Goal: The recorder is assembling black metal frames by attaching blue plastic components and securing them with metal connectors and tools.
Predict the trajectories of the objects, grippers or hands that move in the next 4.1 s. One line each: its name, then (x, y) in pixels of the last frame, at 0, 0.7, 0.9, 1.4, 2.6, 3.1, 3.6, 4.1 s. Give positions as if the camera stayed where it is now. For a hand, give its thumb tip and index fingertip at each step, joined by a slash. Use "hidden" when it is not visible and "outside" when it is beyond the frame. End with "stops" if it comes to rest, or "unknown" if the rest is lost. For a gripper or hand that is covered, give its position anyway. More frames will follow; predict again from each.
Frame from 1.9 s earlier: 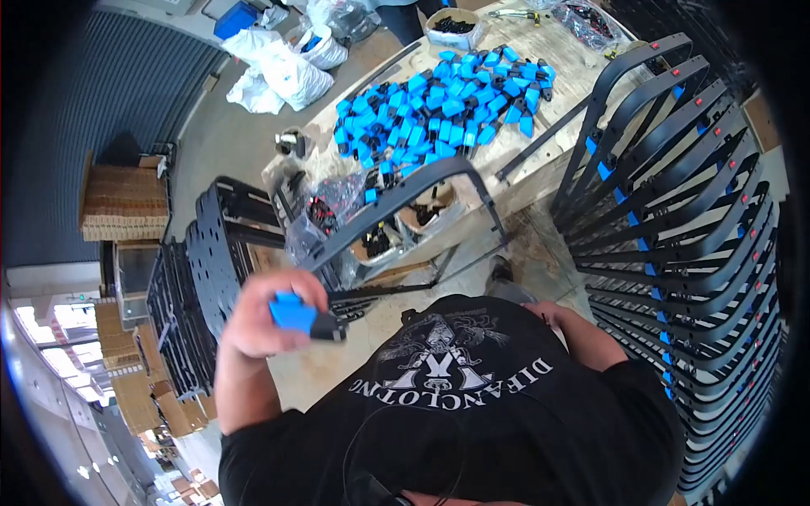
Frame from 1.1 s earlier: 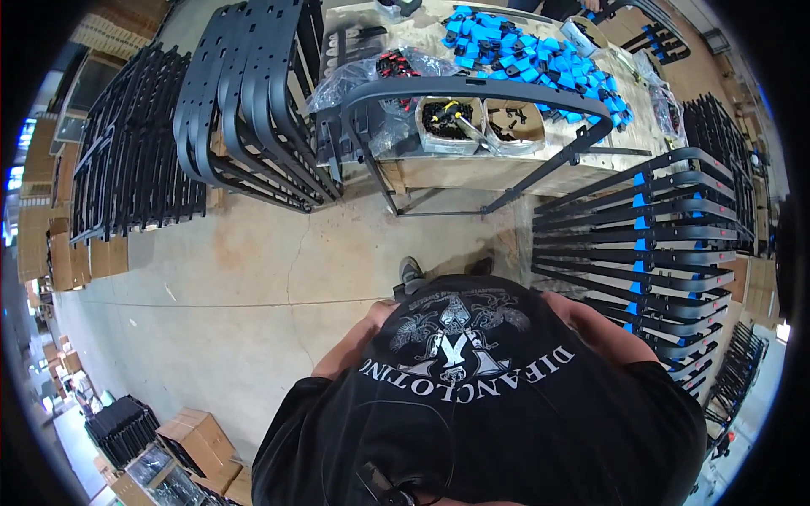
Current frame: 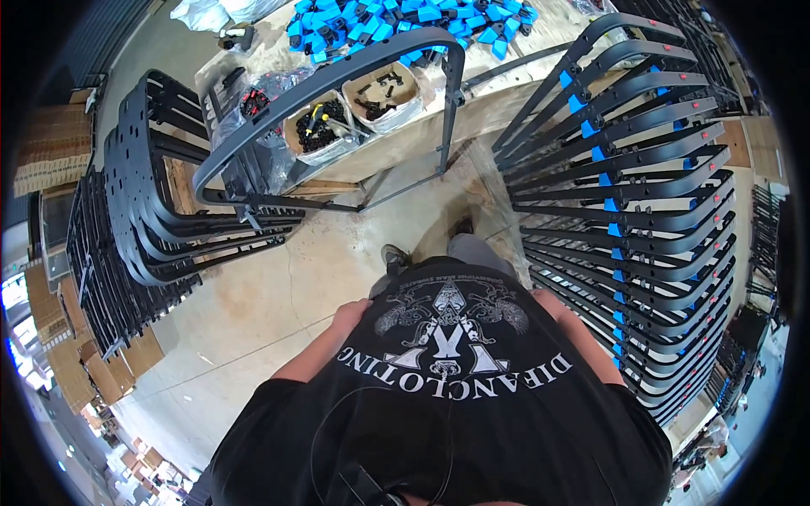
blue and black plastic latch: hidden hidden hidden (340, 207) (351, 175) (348, 167) (419, 180) (431, 198)
blue and black plastic latch: hidden (368, 271) (387, 218) (343, 192) (283, 176) stops
left hand: (368, 307)/(371, 306) (376, 271)/(375, 282) (386, 217)/(390, 224) (350, 189)/(337, 194) (356, 157)/(348, 161) (349, 150)/(345, 155) (414, 170)/(416, 167) (434, 198)/(433, 191)
right hand: (517, 301)/(515, 309) (491, 227)/(504, 232) (444, 202)/(456, 208) (428, 186)/(440, 189) (443, 179)/(438, 179) (443, 176)/(440, 178) (431, 189)/(430, 190) (437, 178)/(434, 181)

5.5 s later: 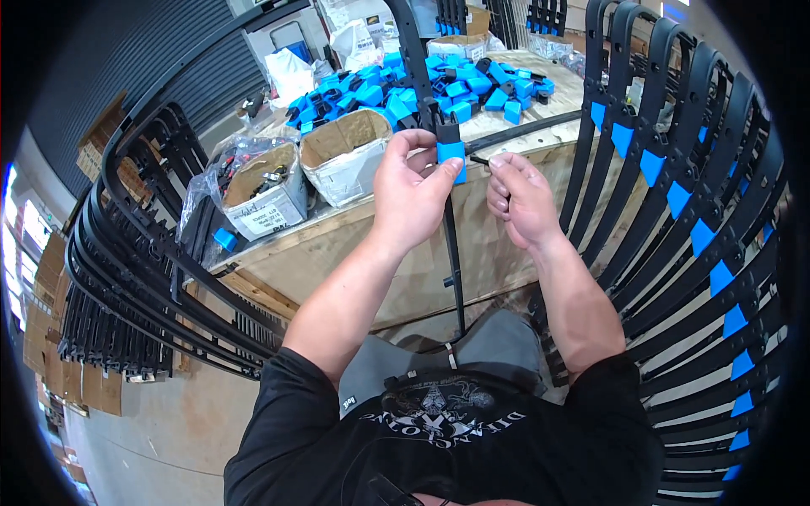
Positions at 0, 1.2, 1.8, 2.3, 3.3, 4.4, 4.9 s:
blue and black plastic latch: (451, 154) (441, 140) (439, 140) (439, 140) (439, 140) (441, 131) (440, 131)
black bolt: (480, 161) (449, 105) hidden hidden hidden hidden hidden
small black nut: hidden hidden hidden (451, 265) (438, 232) hidden hidden
left hand: (454, 160)/(433, 138) (445, 146)/(426, 136) (446, 203)/(431, 188) (451, 278)/(453, 259) (433, 241)/(435, 225) (422, 123)/(418, 116) (417, 104)/(424, 125)
right hand: (495, 160)/(494, 168) (456, 98)/(457, 109) (510, 146)/(479, 168) (497, 224)/(453, 236) (445, 234)/(438, 237) (434, 146)/(448, 112) (431, 147)/(446, 112)

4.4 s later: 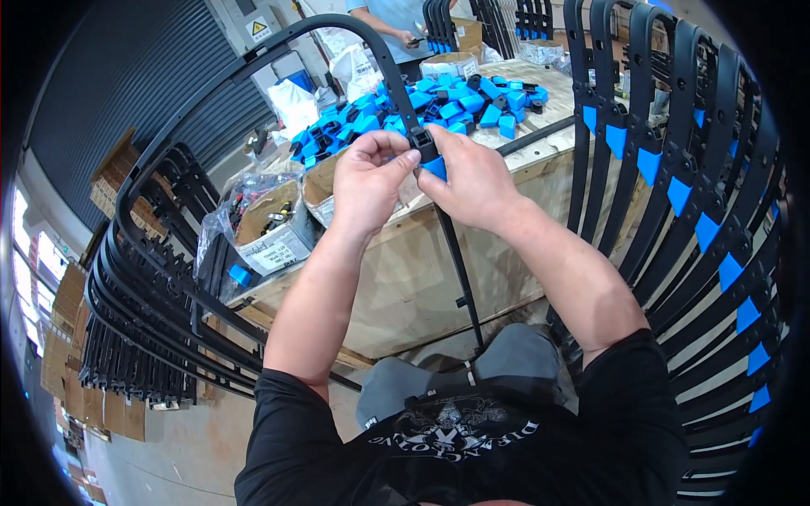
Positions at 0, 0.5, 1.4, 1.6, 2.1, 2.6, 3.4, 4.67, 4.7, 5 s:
blue and black plastic latch: (240, 276) (240, 276) (240, 276) (240, 276) (240, 276) (249, 308) (270, 369) (188, 301) stops
black bolt: hidden hidden hidden hidden (327, 328) (351, 385) (233, 327) (173, 285) stops
left hand: (412, 152)/(407, 146) (405, 135)/(415, 154) (433, 209)/(417, 187) (463, 320)/(456, 301) (321, 330)/(321, 327) (349, 387)/(351, 386) (223, 336)/(227, 327) (165, 291)/(167, 289) stops
right hand: (425, 174)/(436, 139) (423, 175)/(435, 139) (477, 170)/(475, 154) (466, 267)/(438, 283) (383, 320)/(388, 313) (247, 281)/(249, 272) (285, 382)/(291, 363) (188, 311)/(200, 307) stops

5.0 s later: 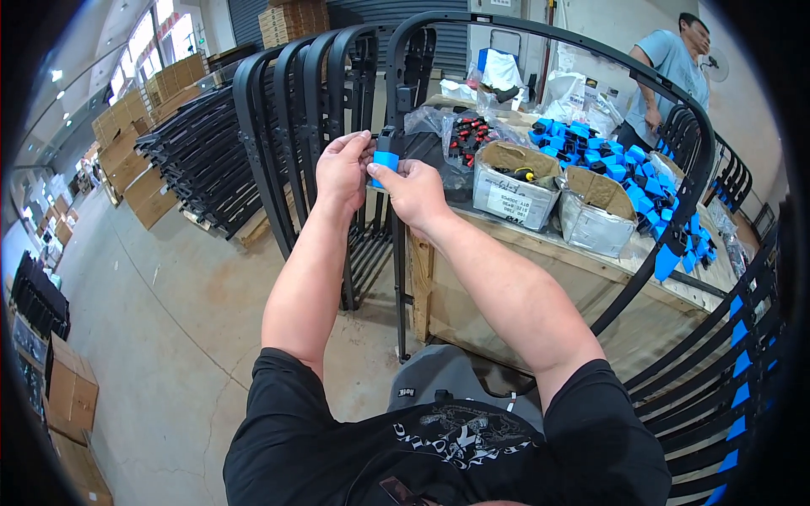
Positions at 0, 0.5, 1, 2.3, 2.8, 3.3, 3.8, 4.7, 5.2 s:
small black nut: hidden hidden hidden (437, 231) (424, 217) (402, 140) hidden hidden hidden
left hand: (364, 133)/(365, 133) (370, 133)/(369, 133) (369, 142)/(370, 135) (433, 238)/(436, 225) (425, 224)/(423, 204) (399, 162)/(379, 136) (398, 163)/(379, 137) (396, 163)/(378, 136) (403, 164)/(379, 136)
right hand: (373, 166)/(376, 175) (371, 170)/(373, 176) (371, 167)/(374, 179) (447, 226)/(435, 233) (430, 218)/(424, 216) (403, 147)/(405, 135) (401, 138)/(405, 142) (396, 140)/(405, 143) (406, 131)/(415, 141)

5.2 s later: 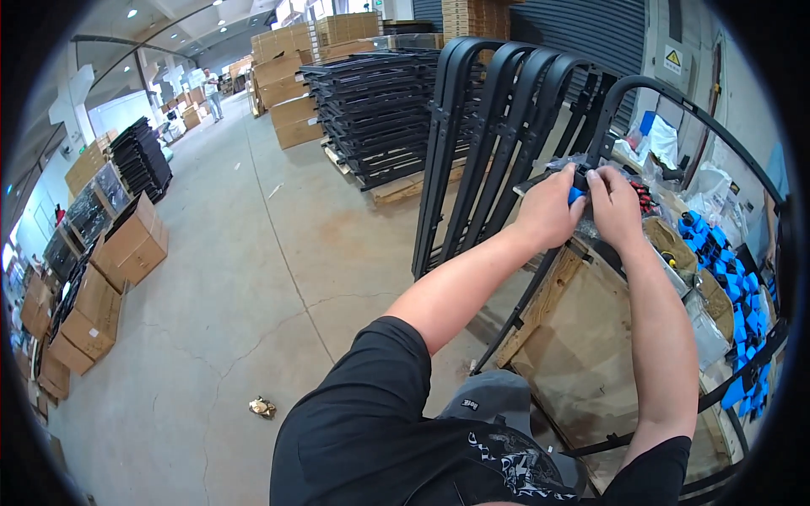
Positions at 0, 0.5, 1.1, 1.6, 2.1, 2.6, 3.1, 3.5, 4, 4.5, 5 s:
yellow and black T-handle hex key: (668, 258) (668, 258) (668, 258) (690, 270) (714, 285) (640, 445) (581, 436) (552, 402) (518, 382) (522, 380) (525, 382)
metal ratchet wrench: hidden hidden (687, 274) (684, 279) (706, 320) (635, 463) (583, 458) (579, 462) (571, 471) stops
left hand: (581, 202)/(568, 167) (581, 203)/(568, 170) (577, 194)/(561, 164) (691, 290)/(696, 269) (681, 344)/(691, 329) (564, 472)/(588, 474) (590, 432)/(602, 423) (558, 408)/(556, 409) (527, 387)/(521, 390) stops
right hand: (595, 174)/(596, 186) (594, 172)/(593, 180) (588, 254)/(583, 257) (567, 464)/(566, 464) (574, 474)/(572, 472) (629, 448)/(624, 450) (579, 460)/(590, 454) (573, 463)/(578, 464) (568, 474)/(571, 479) (572, 473)/(574, 477) (574, 475)/(577, 478)

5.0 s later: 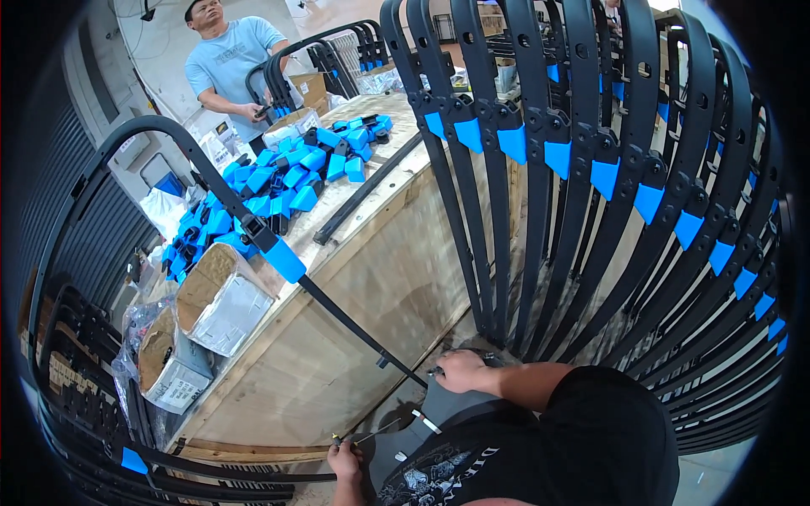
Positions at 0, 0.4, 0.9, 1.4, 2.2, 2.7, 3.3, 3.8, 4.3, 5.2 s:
metal ratchet wrench: (435, 372) (433, 364) (434, 346) (432, 346) (434, 344) (433, 345) (432, 346) (432, 346) (432, 344) hidden
right hand: (437, 376)/(443, 367) (436, 368)/(444, 362) (435, 352)/(443, 346) stops

